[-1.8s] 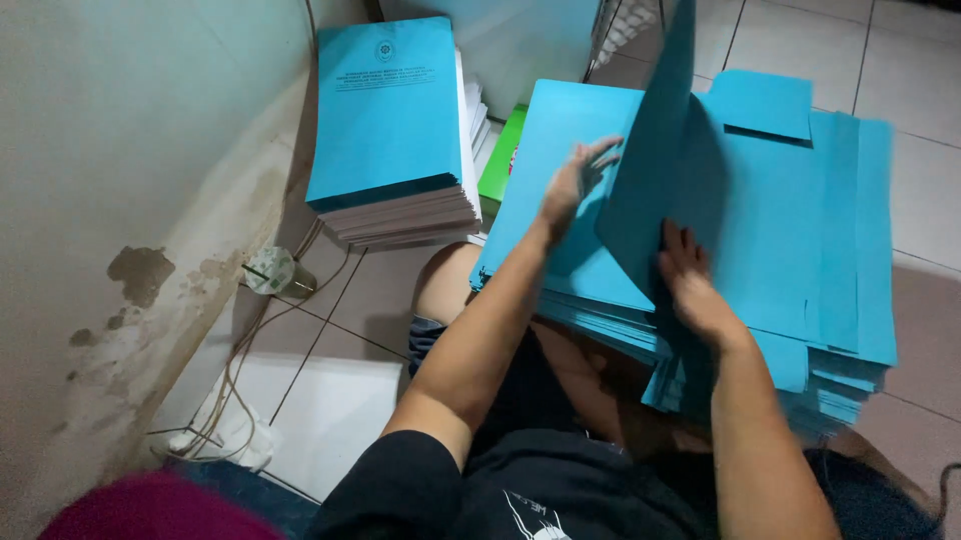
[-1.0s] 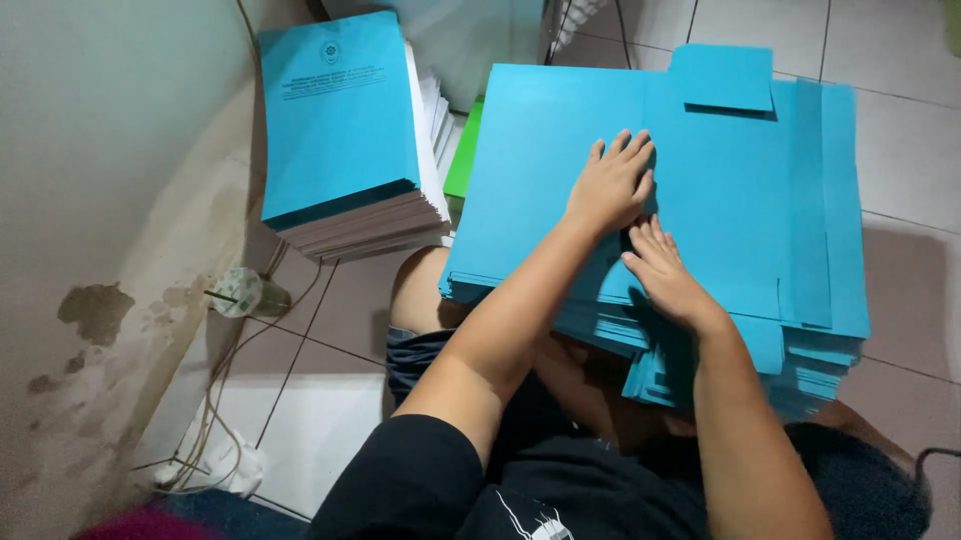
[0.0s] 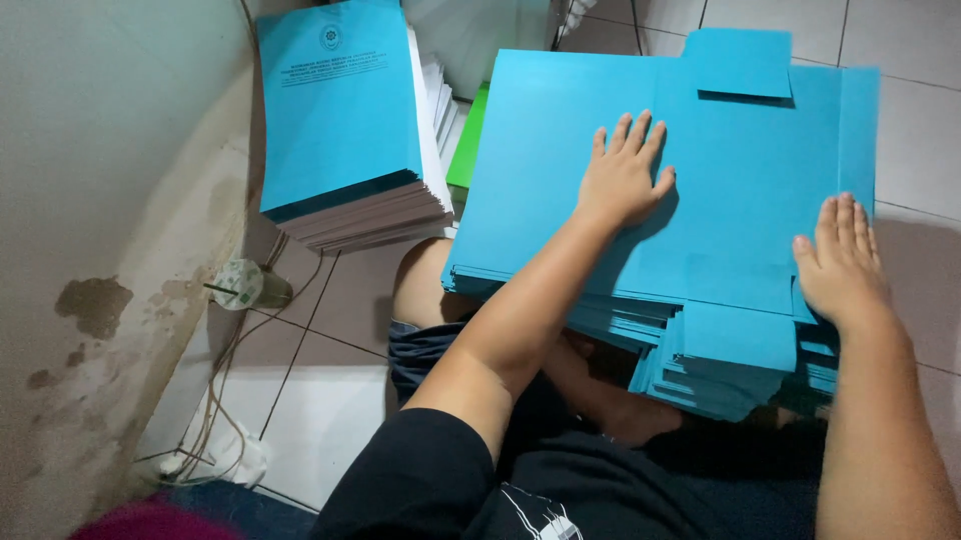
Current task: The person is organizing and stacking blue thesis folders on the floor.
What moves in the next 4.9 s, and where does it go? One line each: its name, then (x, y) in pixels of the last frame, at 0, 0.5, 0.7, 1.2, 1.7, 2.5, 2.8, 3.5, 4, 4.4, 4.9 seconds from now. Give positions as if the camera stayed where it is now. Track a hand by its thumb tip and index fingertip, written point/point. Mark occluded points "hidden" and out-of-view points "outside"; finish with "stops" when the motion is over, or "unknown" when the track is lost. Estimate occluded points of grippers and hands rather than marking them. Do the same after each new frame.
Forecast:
blue paper folder with flaps: (661, 183) (652, 178) (651, 180) (658, 184) (652, 201) (663, 187) (658, 193) (655, 190) (670, 189) stops
right hand: (801, 234)/(837, 197) (796, 136)/(825, 102) (788, 101)/(812, 71) (783, 166)/(808, 130) (794, 74)/(792, 96) (774, 227)/(776, 213) (804, 296)/(772, 301) (671, 279)/(693, 237) (696, 135)/(725, 109) (709, 82)/(730, 65) (710, 83)/(735, 55)

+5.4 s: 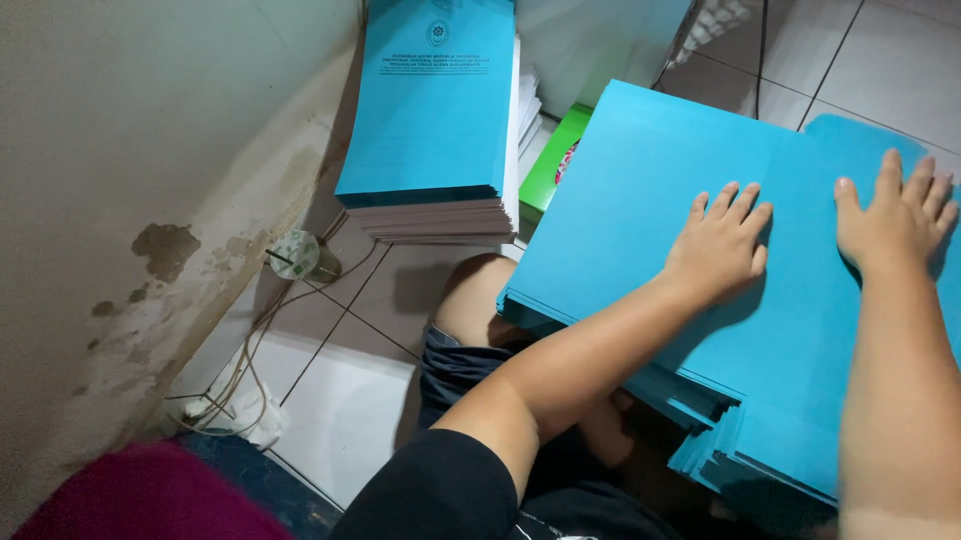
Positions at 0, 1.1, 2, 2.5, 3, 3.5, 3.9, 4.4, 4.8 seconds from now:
left hand: (760, 245)/(767, 206) (757, 242)/(759, 194) (791, 181)/(783, 133) (783, 234)/(783, 185) (777, 233)/(776, 182) (758, 224)/(761, 179) (777, 229)/(772, 180) (882, 208)/(888, 152) (825, 241)/(832, 186)
right hand: (845, 180)/(900, 153) (775, 363)/(837, 329) (771, 361)/(837, 329) (854, 384)/(941, 371) (900, 193)/outside (853, 185)/(891, 157) (800, 404)/(871, 363) (833, 378)/(914, 348) (837, 382)/(920, 352)

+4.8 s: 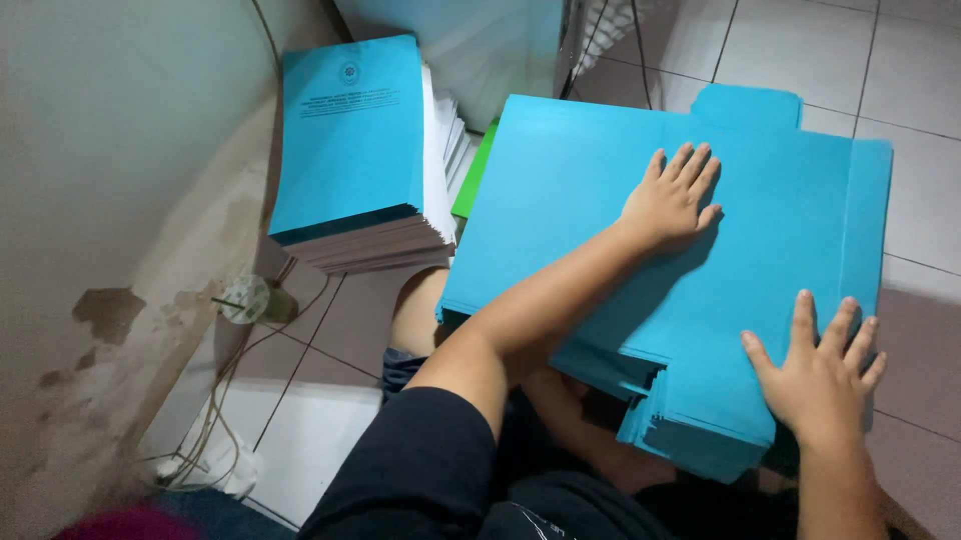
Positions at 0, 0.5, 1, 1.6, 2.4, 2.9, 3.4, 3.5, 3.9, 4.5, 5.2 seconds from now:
left hand: (721, 209)/(718, 159) (651, 265)/(656, 222) (651, 266)/(656, 221) (651, 266)/(655, 222) (651, 262)/(646, 217) (643, 260)/(643, 216) (649, 264)/(650, 219) (656, 275)/(659, 230) (738, 209)/(727, 152) (659, 244)/(659, 199) (630, 281)/(632, 232)
right hand: (746, 334)/(813, 295) (749, 335)/(818, 298) (751, 334)/(820, 298) (753, 335)/(821, 299) (734, 314)/(791, 281) (678, 132)/(712, 100) (735, 332)/(819, 312) (736, 339)/(815, 315) (733, 332)/(809, 305) (739, 335)/(812, 308) (686, 127)/(725, 104)

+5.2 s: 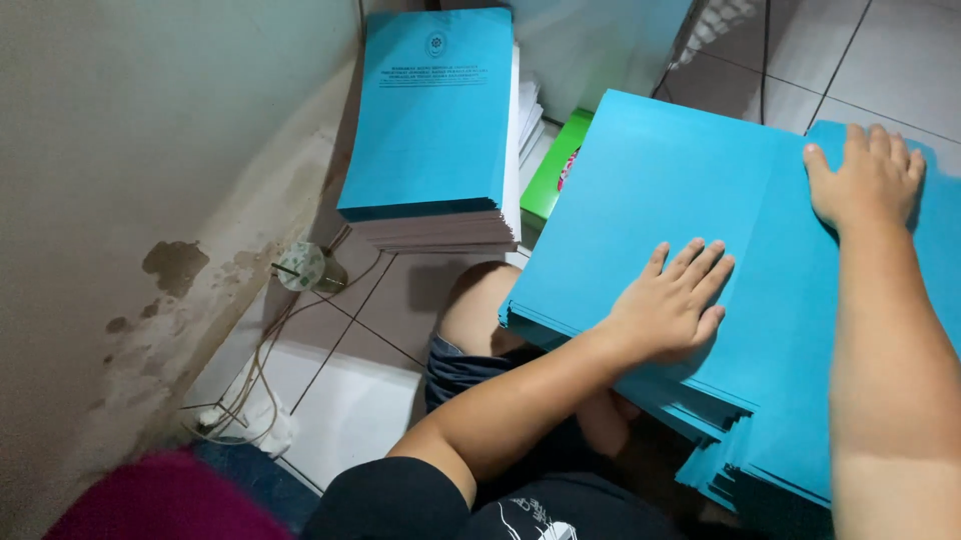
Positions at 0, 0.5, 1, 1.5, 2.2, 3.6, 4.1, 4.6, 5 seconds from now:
blue paper folder with flaps: (429, 105) (429, 105) (429, 105) (429, 105) (429, 105) (883, 298) (849, 298) stops
left hand: (722, 311)/(732, 258) (723, 309)/(733, 258) (810, 258)/(790, 191) (869, 198)/(875, 132) (429, 201)/(412, 165) (729, 300)/(749, 269) (742, 344)/(765, 270) (738, 345)/(760, 272) (732, 345)/(753, 271)
right hand: (810, 147)/(860, 125) (796, 357)/(873, 329) (801, 385)/(881, 362) (797, 380)/(876, 356) (476, 234)/(495, 181) outside (952, 416)/outside (955, 418)/outside (953, 419)/outside

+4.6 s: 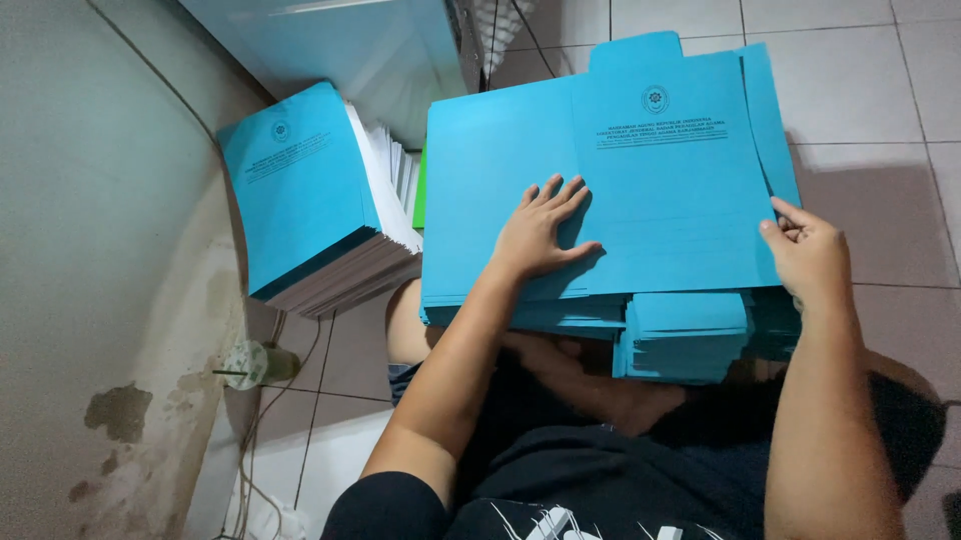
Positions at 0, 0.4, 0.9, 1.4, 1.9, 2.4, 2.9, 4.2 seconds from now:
blue paper folder with flaps: (671, 175) (669, 179) (646, 142) (603, 188) (608, 186) stops
left hand: (598, 247)/(588, 186) (597, 250)/(586, 188) (571, 229)/(586, 193) (473, 147)/(484, 98) (613, 167)/(607, 143) (621, 174)/(603, 137) (621, 175)/(604, 137) (623, 177)/(592, 134)
right hand: (768, 225)/(774, 201) (761, 225)/(777, 202) (634, 254)/(626, 212) (575, 269)/(583, 215) (610, 246)/(623, 215) (746, 232)/(772, 198) (757, 257)/(777, 211) (714, 149)/(741, 109)

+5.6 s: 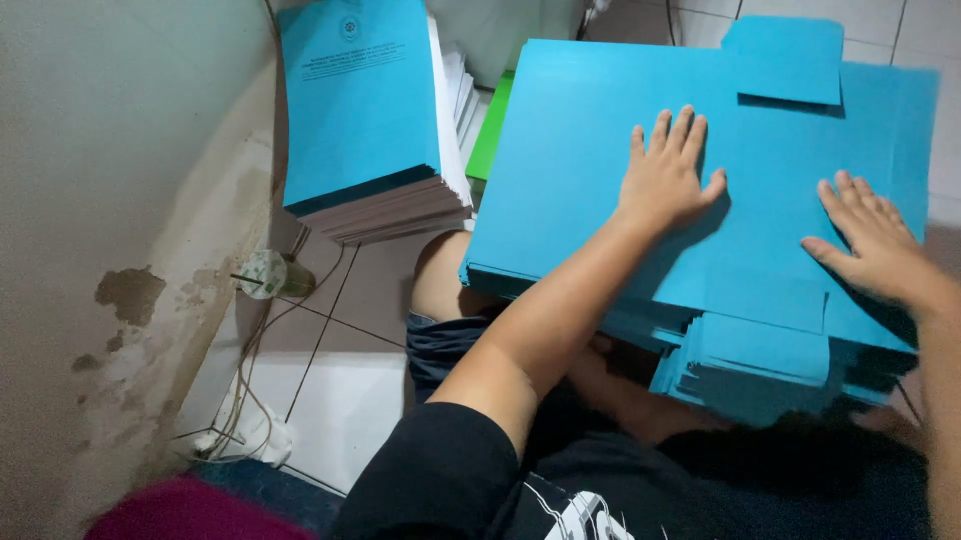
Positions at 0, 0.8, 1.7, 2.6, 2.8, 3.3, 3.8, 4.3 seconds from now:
blue paper folder with flaps: (695, 177) (692, 183) (689, 198) (685, 187) stops
left hand: (721, 174)/(699, 118) (721, 173)/(702, 117) (721, 172)/(698, 112) (721, 174)/(705, 119) (726, 218)/(739, 168) (732, 90)/(717, 41) (676, 291)/(683, 243) (373, 191)/(346, 155)
right hand: (798, 242)/(823, 182) (734, 323)/(783, 255) (725, 76)/(749, 50) (728, 314)/(818, 254) (756, 266)/(826, 219) (771, 262)/(837, 217) (743, 263)/(809, 225) (439, 224)/(446, 173)

